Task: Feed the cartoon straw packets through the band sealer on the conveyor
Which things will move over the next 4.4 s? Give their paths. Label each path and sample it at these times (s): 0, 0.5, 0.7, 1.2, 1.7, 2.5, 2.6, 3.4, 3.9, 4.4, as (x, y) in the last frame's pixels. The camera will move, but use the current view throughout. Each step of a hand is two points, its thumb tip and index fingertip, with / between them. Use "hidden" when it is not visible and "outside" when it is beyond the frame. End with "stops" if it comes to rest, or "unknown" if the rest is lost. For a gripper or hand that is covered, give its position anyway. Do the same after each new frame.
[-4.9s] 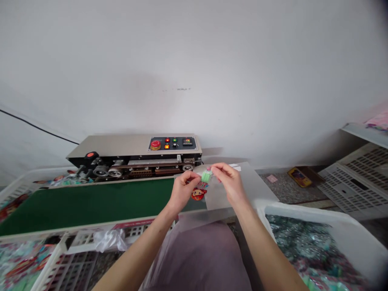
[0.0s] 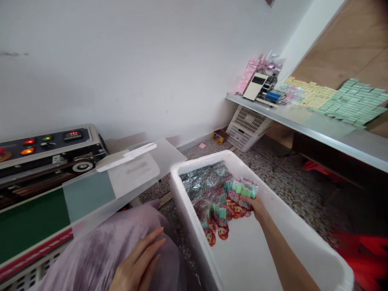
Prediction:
bunch of cartoon straw packets: (240, 196) (196, 177) (149, 172) (128, 172) (128, 168) (134, 171) (132, 172) (125, 174) stops
left hand: (153, 259)/(166, 243) (192, 211)/(182, 176) (150, 190)/(149, 179) (121, 179)/(119, 165) (121, 174)/(118, 168) (114, 172)/(106, 167) (110, 174)/(103, 168) (107, 189)/(107, 175) (105, 188)/(104, 176) (102, 188)/(101, 176)
right hand: (241, 197)/(241, 192) (191, 187)/(194, 169) (134, 179)/(146, 159) (120, 175)/(128, 159) unknown

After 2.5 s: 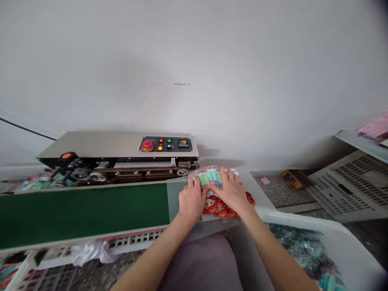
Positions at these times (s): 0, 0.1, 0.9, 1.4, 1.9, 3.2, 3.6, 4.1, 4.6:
cartoon straw packet: hidden hidden hidden hidden (184, 196) (138, 199) (138, 199) (138, 199) hidden
cartoon straw packet: hidden hidden hidden hidden hidden hidden (188, 195) (136, 201) (136, 201)
left hand: (206, 188)/(199, 179) (203, 189)/(198, 179) (200, 204)/(199, 188) (198, 202)/(196, 186) (195, 200)/(193, 185) (201, 204)/(203, 189) (192, 204)/(194, 188) (199, 205)/(201, 187) (195, 202)/(197, 187)
right hand: (210, 183)/(222, 168) (209, 182)/(219, 168) (212, 188)/(205, 177) (212, 193)/(204, 181) (210, 193)/(203, 183) (210, 190)/(208, 180) (206, 194)/(205, 182) (208, 192)/(205, 182) (205, 197)/(203, 186)

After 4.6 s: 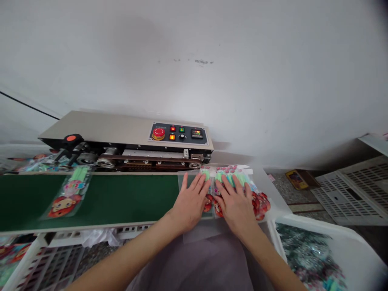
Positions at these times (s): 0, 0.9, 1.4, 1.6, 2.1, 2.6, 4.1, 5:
cartoon straw packet: (205, 192) (119, 193) (119, 193) (119, 193) hidden hidden hidden hidden
cartoon straw packet: hidden (206, 191) (170, 190) (145, 192) (145, 192) hidden hidden hidden
cartoon straw packet: hidden hidden hidden (205, 192) (151, 193) (151, 193) hidden hidden
cartoon straw packet: hidden hidden hidden hidden (208, 192) (161, 191) hidden hidden
cartoon straw packet: hidden hidden hidden hidden hidden hidden (206, 192) (124, 191)
left hand: (209, 198)/(210, 182) (215, 203)/(216, 184) (208, 196)/(208, 179) (213, 201)/(213, 183) (216, 202)/(216, 184) (219, 198)/(219, 182) (213, 204)/(213, 186) (209, 200)/(210, 184)
right hand: (219, 194)/(217, 182) (223, 192)/(223, 180) (216, 191)/(217, 179) (219, 193)/(218, 180) (222, 191)/(222, 178) (225, 191)/(224, 178) (222, 180)/(213, 170) (224, 189)/(223, 177)

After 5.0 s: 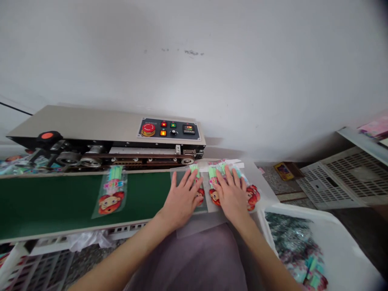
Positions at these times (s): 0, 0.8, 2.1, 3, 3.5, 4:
cartoon straw packet: (196, 187) (84, 195) hidden hidden hidden hidden
cartoon straw packet: hidden (190, 187) (90, 195) hidden hidden hidden
cartoon straw packet: hidden hidden (181, 187) (32, 197) hidden hidden
cartoon straw packet: hidden hidden (202, 185) (177, 186) (100, 194) (100, 194)
cartoon straw packet: hidden hidden hidden (198, 186) (180, 187) (109, 193)
cartoon straw packet: hidden hidden hidden hidden (202, 183) (186, 186)
left hand: (201, 195)/(203, 180) (194, 192)/(195, 176) (190, 191)/(191, 176) (196, 194)/(193, 177) stops
right hand: (216, 184)/(215, 172) (209, 185)/(205, 172) (201, 188)/(200, 173) (206, 187)/(208, 173) (196, 186)/(205, 172) (202, 189)/(201, 176)

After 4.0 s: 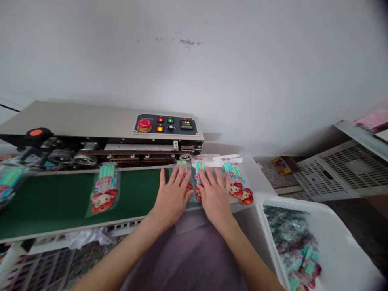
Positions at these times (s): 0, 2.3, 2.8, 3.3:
bunch of cartoon straw packets: hidden (348, 285) (311, 270) (304, 264)
right hand: (200, 184)/(199, 171) outside (321, 273)/(323, 270) (303, 259)/(312, 251)

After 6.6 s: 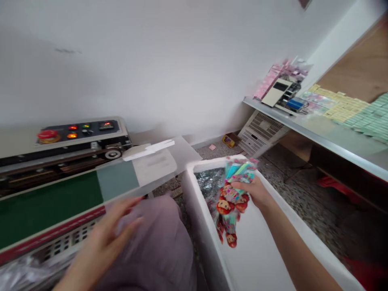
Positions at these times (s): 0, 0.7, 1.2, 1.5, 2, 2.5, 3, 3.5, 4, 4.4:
bunch of cartoon straw packets: (236, 186) (124, 166) (133, 148) (137, 158) (140, 158) (154, 162) stops
cartoon straw packet: hidden hidden hidden hidden hidden hidden hidden (127, 172) (95, 180) (7, 212)
right hand: (231, 184)/(232, 176) (130, 167)/(132, 149) (126, 155)/(136, 146) (132, 163)/(137, 161) (133, 164)/(139, 159) (150, 158)/(155, 155) (156, 158)/(160, 141) (146, 163)/(147, 150) (140, 162)/(142, 150) (148, 158)/(148, 149)

